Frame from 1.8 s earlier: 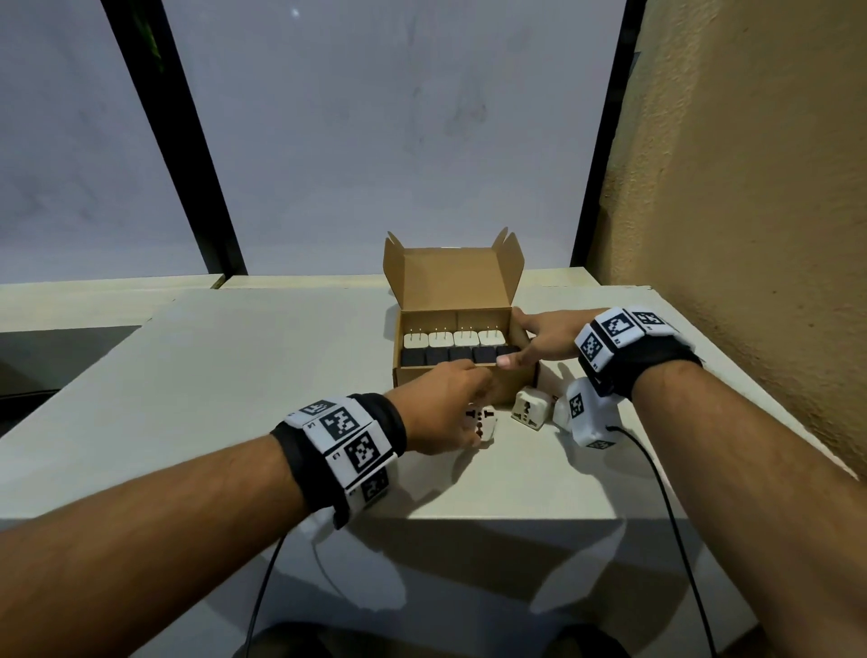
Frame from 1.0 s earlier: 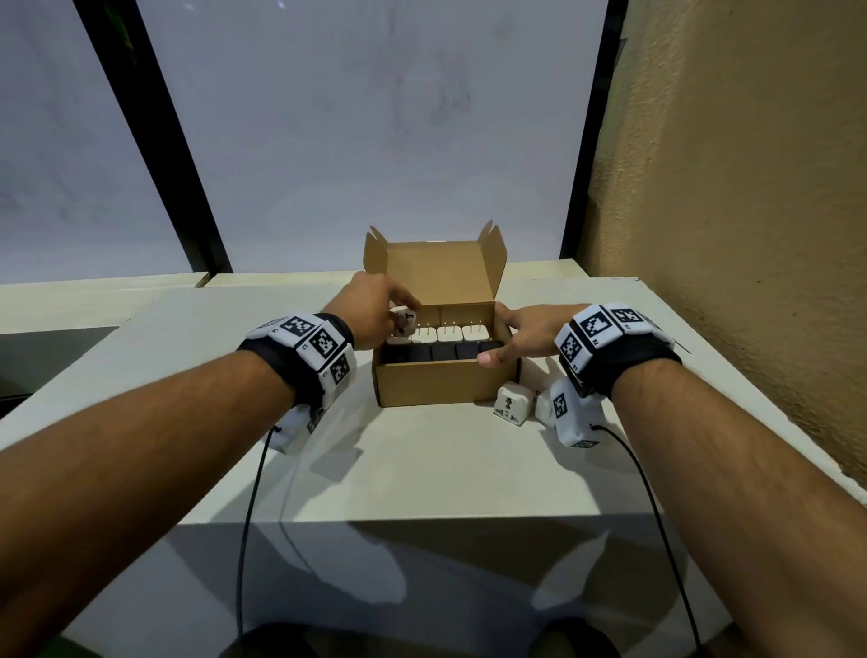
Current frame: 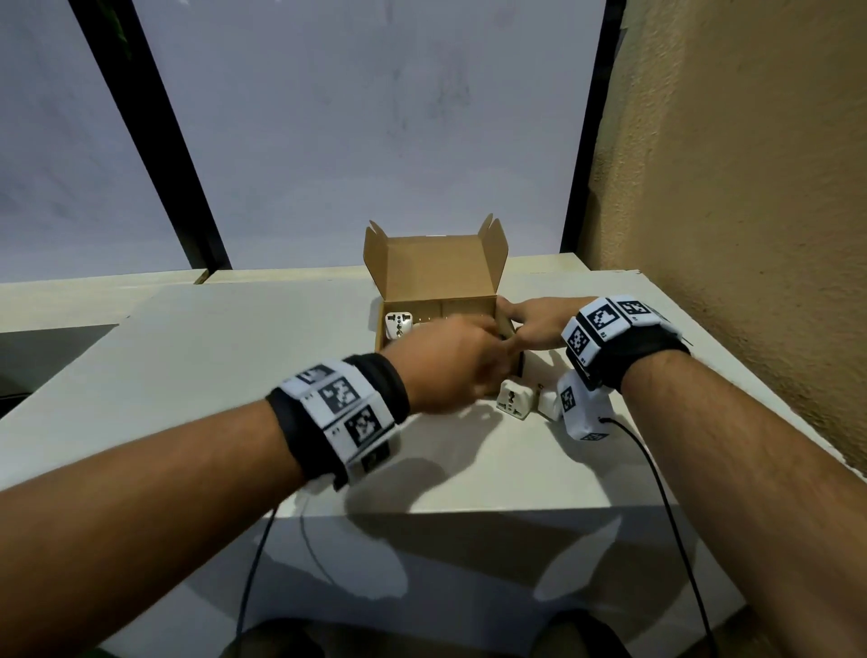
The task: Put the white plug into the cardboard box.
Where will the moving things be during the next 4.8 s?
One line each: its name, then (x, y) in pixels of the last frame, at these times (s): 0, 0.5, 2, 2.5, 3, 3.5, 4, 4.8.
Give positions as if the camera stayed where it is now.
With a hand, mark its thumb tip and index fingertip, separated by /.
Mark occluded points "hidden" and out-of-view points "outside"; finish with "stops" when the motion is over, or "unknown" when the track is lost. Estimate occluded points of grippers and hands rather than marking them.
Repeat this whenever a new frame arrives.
white plug adapter: (515, 399) (498, 413) (425, 323) stops
white plug adapter: (549, 403) (549, 403) (549, 403) (549, 403) (535, 427) (500, 344) (467, 297) (455, 322)
left hand: (492, 372)/(510, 368) (489, 420)/(526, 400) (423, 321)/(416, 310) (546, 428)/(571, 391) (533, 437)/(543, 396) (509, 360)/(508, 327) (481, 289)/(462, 280) (451, 314)/(457, 306)

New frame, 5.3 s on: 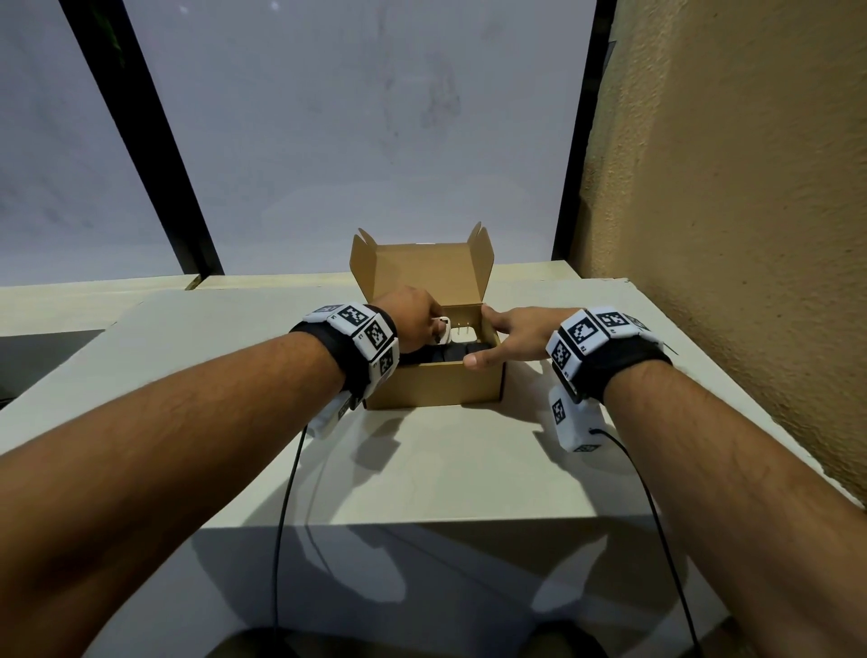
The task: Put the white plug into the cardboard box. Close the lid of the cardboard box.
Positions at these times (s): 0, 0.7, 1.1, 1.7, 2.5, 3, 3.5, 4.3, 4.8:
cardboard storage box with hinged lid: (431, 346) (431, 346) (427, 345) (427, 340) (423, 323) (424, 324) (422, 326) (422, 346) (419, 359)
left hand: (440, 321)/(438, 322) (444, 325)/(439, 316) (390, 280)/(383, 247) (362, 274)/(344, 247) (363, 279)/(365, 252) (370, 275)/(366, 274) (350, 266)/(361, 259) (324, 321)/(364, 308) (307, 328)/(363, 335)
right hand: (461, 357)/(487, 303) (464, 356)/(486, 303) (456, 354)/(478, 303) (489, 302)/(496, 264) (480, 229)/(476, 249) (492, 230)/(487, 251) (489, 249)/(487, 247) (502, 310)/(492, 312) (488, 293)/(490, 326)

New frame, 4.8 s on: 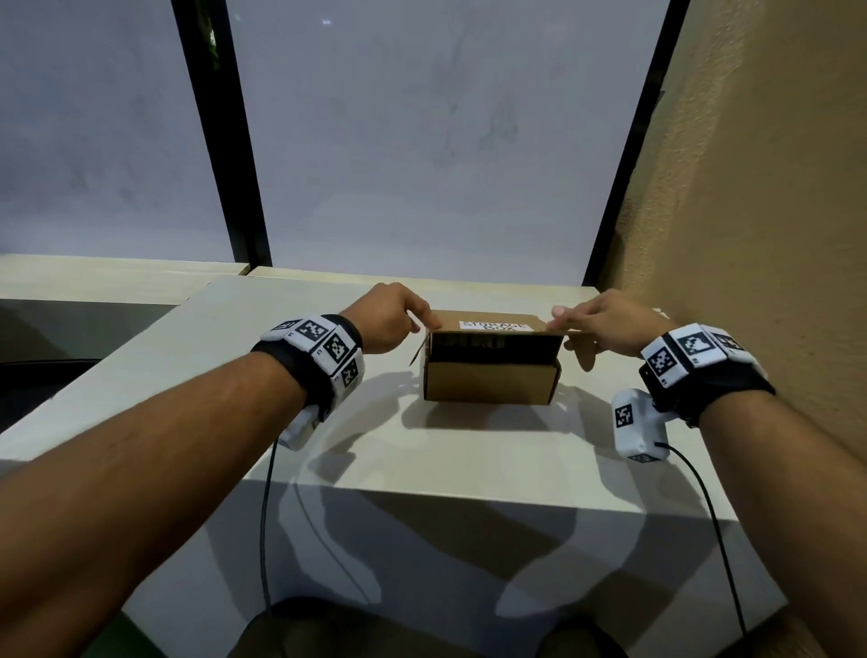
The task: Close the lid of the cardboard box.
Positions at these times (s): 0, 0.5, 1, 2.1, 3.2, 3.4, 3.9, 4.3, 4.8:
left hand: (386, 319)/(435, 331) (438, 325)/(438, 340) (449, 329)/(442, 334) (458, 343)/(439, 329) (455, 343)/(428, 350) (448, 355)/(422, 371) (441, 366)/(426, 382) (447, 369)/(427, 377) (449, 376)/(428, 382)
right hand: (553, 305)/(548, 335) (537, 327)/(548, 339) (537, 333)/(539, 352) (532, 336)/(551, 368) (535, 345)/(560, 375) (553, 359)/(570, 383) (546, 365)/(559, 387) (546, 372)/(555, 386) (546, 376)/(555, 389)

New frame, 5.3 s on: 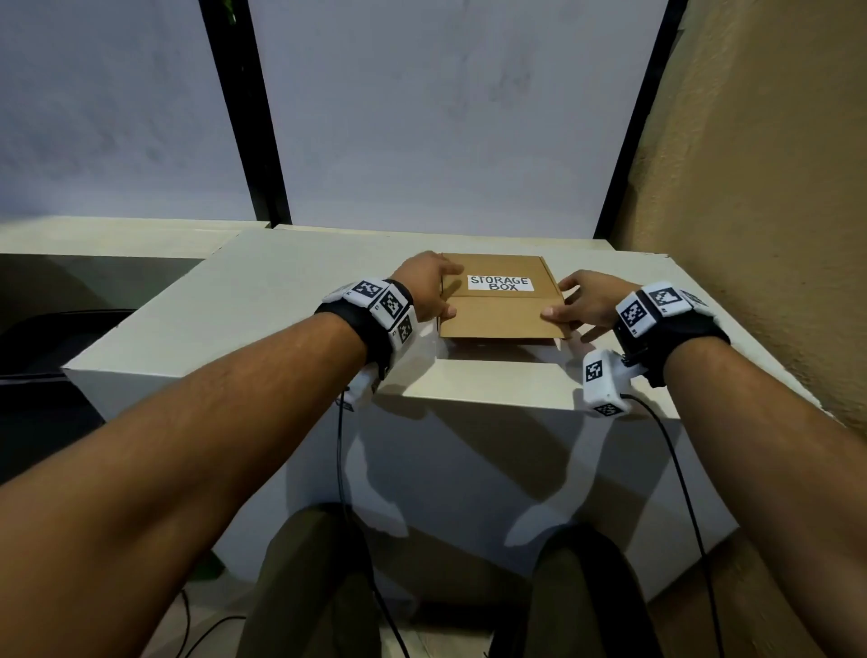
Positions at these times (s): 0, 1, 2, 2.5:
left hand: (453, 314)/(455, 270) (442, 343)/(450, 281) (443, 343)/(450, 272) (445, 337)/(451, 274)
right hand: (541, 315)/(560, 295) (552, 338)/(539, 275) (545, 341)/(541, 267) (540, 339)/(537, 275)

